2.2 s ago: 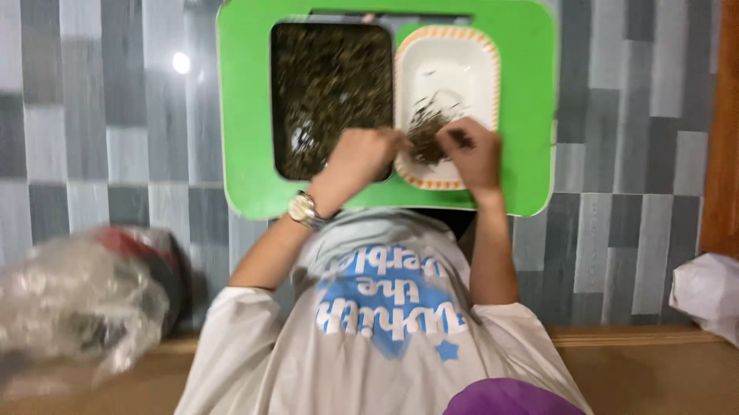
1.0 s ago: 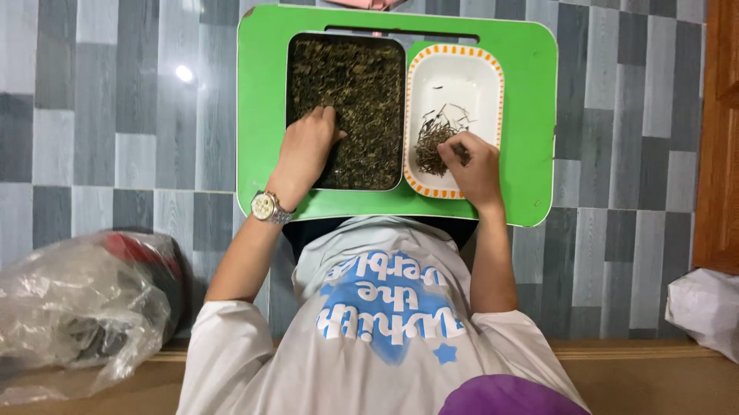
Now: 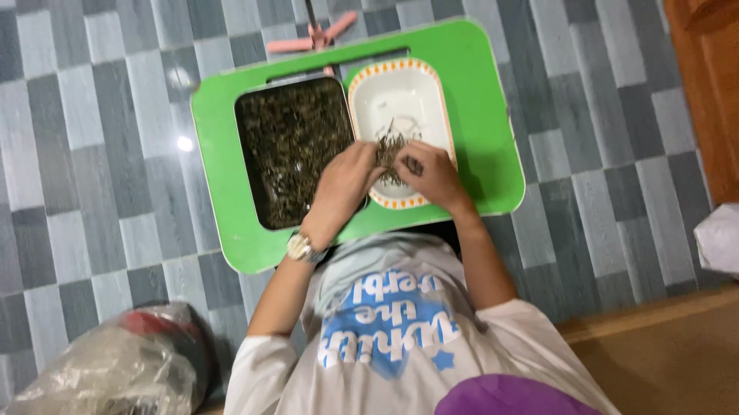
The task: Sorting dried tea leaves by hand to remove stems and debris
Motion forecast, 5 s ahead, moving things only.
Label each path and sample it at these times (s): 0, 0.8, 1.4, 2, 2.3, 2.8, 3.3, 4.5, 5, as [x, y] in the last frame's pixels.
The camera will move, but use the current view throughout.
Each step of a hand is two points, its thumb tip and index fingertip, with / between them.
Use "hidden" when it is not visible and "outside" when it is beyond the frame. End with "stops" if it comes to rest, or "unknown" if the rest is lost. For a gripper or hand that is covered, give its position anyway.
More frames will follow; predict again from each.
left hand: [384, 169]/[379, 147] [332, 171]/[323, 165] [335, 166]/[321, 171] [331, 157]/[322, 150] [316, 167]/[318, 156] [330, 164]/[323, 163] [331, 162]/[330, 163] [329, 175]/[322, 174] [328, 170]/[335, 163]

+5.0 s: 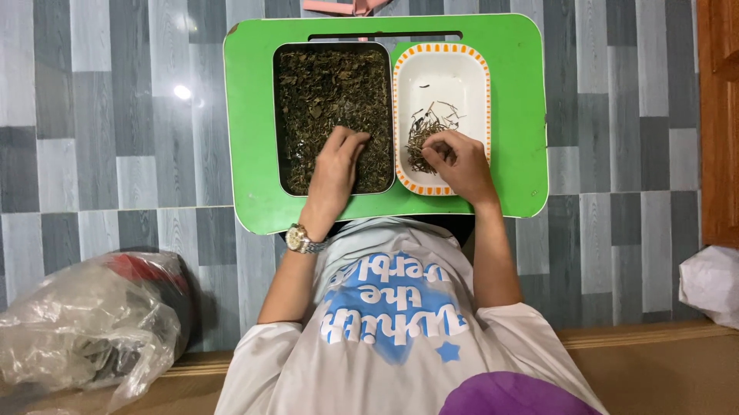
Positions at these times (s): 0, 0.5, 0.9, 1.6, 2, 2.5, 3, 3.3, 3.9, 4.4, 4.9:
left hand: [363, 146]/[371, 140] [435, 150]/[445, 147] [436, 151]/[445, 147] [363, 142]/[337, 99] [323, 159]/[346, 126] [342, 111]/[331, 105] [328, 106]/[332, 90] [337, 127]/[334, 111] [330, 112]/[329, 104] [326, 129]/[336, 119] [332, 124]/[337, 117]
right hand: [422, 147]/[425, 147] [435, 145]/[435, 152] [439, 145]/[438, 148] [432, 145]/[429, 139] [421, 152]/[420, 143] [408, 179]/[406, 155] stops

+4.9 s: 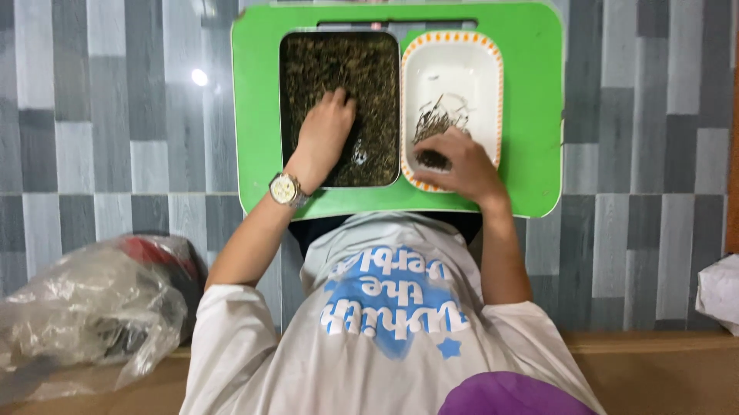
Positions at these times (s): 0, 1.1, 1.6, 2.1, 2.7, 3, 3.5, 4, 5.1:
left hand: [340, 117]/[345, 110] [327, 136]/[338, 129] [423, 157]/[430, 157] [438, 153]/[437, 142] [344, 165]/[327, 126] [337, 150]/[339, 121] [325, 149]/[344, 119] [345, 140]/[329, 107] [333, 140]/[337, 120]
right hand: [411, 179]/[416, 152] [413, 180]/[416, 155] [436, 151]/[436, 151] [442, 140]/[441, 135] [432, 149]/[438, 148] [459, 134]/[468, 76] [437, 74]/[431, 58] [360, 118]/[353, 78] [347, 141]/[318, 93]

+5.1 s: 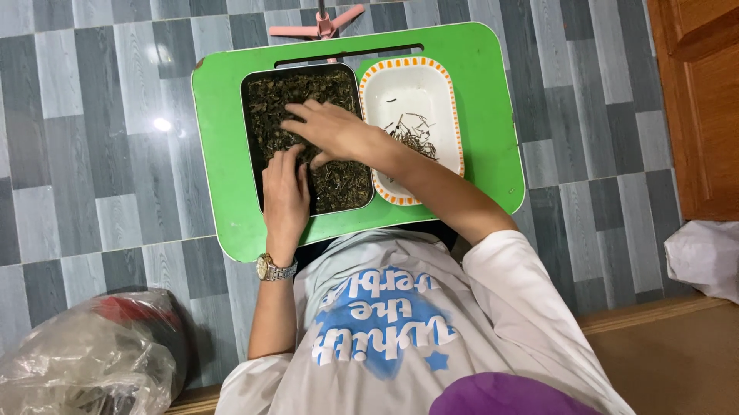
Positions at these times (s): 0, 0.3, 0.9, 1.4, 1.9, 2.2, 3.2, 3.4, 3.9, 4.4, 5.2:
left hand: [304, 167]/[305, 148] [302, 166]/[301, 150] [293, 165]/[297, 158] [298, 169]/[297, 159] [300, 170]/[298, 163] [302, 170]/[299, 163] [302, 168]/[297, 159] [303, 169]/[299, 160] [304, 170]/[299, 164] [303, 170]/[300, 164] [295, 146]/[296, 139]
right hand: [318, 166]/[283, 125] [319, 151]/[297, 134] [277, 109]/[277, 103] [284, 103]/[276, 100] [278, 105]/[276, 106] [281, 105]/[277, 107] [282, 111]/[282, 108] [291, 105]/[286, 105] [277, 113]/[281, 110] [278, 106]/[285, 108] [409, 150]/[408, 151]

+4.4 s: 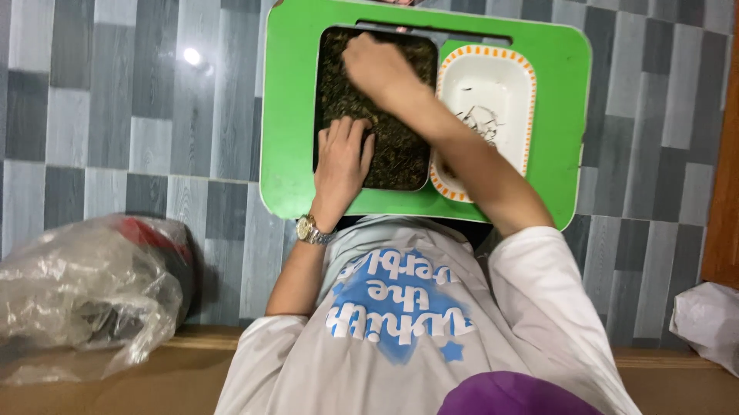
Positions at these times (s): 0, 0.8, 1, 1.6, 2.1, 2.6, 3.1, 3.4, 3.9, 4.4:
thin brown tea stem: hidden hidden hidden hidden [390, 139] [432, 131] [484, 143] hidden hidden hidden
left hand: [371, 137]/[369, 130] [368, 110]/[371, 103] [371, 103]/[369, 87] [364, 93]/[367, 92] [392, 141]/[387, 146] [258, 184]/[266, 188] [341, 173]/[339, 169] [352, 158]/[343, 139] [346, 146]/[351, 143] [366, 145]/[366, 134]
right hand: [352, 64]/[358, 68] [483, 142]/[482, 143] [487, 147]/[489, 150] [485, 148]/[494, 146] [393, 144]/[398, 145] [433, 133]/[438, 130] [475, 147]/[491, 146] [478, 167]/[489, 166] [481, 180]/[489, 179] [466, 180]/[475, 178]

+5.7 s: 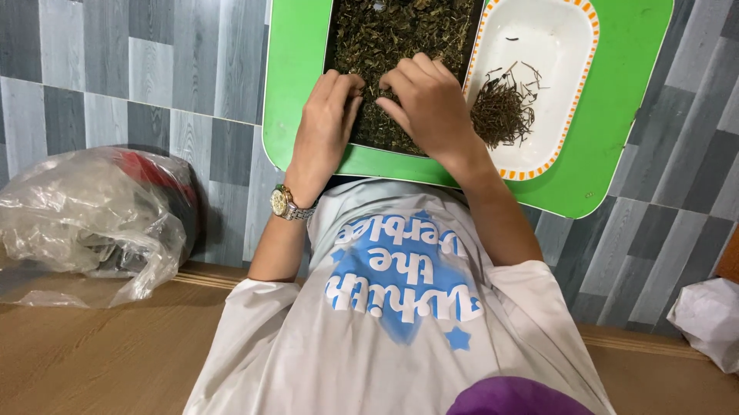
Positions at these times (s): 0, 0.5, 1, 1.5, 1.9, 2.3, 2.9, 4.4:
thin brown tea stem: [360, 92] [391, 102] [489, 112] hidden hidden hidden hidden hidden
thin brown tea stem: hidden hidden hidden hidden hidden [398, 107] [505, 121] hidden
left hand: [359, 95]/[362, 89] [392, 109]/[389, 98] [369, 90]/[364, 89] [350, 92]/[357, 91] [375, 95]/[371, 100] [394, 112]/[387, 105] [376, 98]/[381, 92] [395, 111]/[396, 110]
right hand: [377, 102]/[387, 86] [397, 96]/[403, 101] [489, 110]/[493, 116] [529, 115]/[527, 120] [425, 109]/[432, 110] [410, 106]/[416, 108] [505, 125]/[510, 124] [404, 103]/[407, 107]

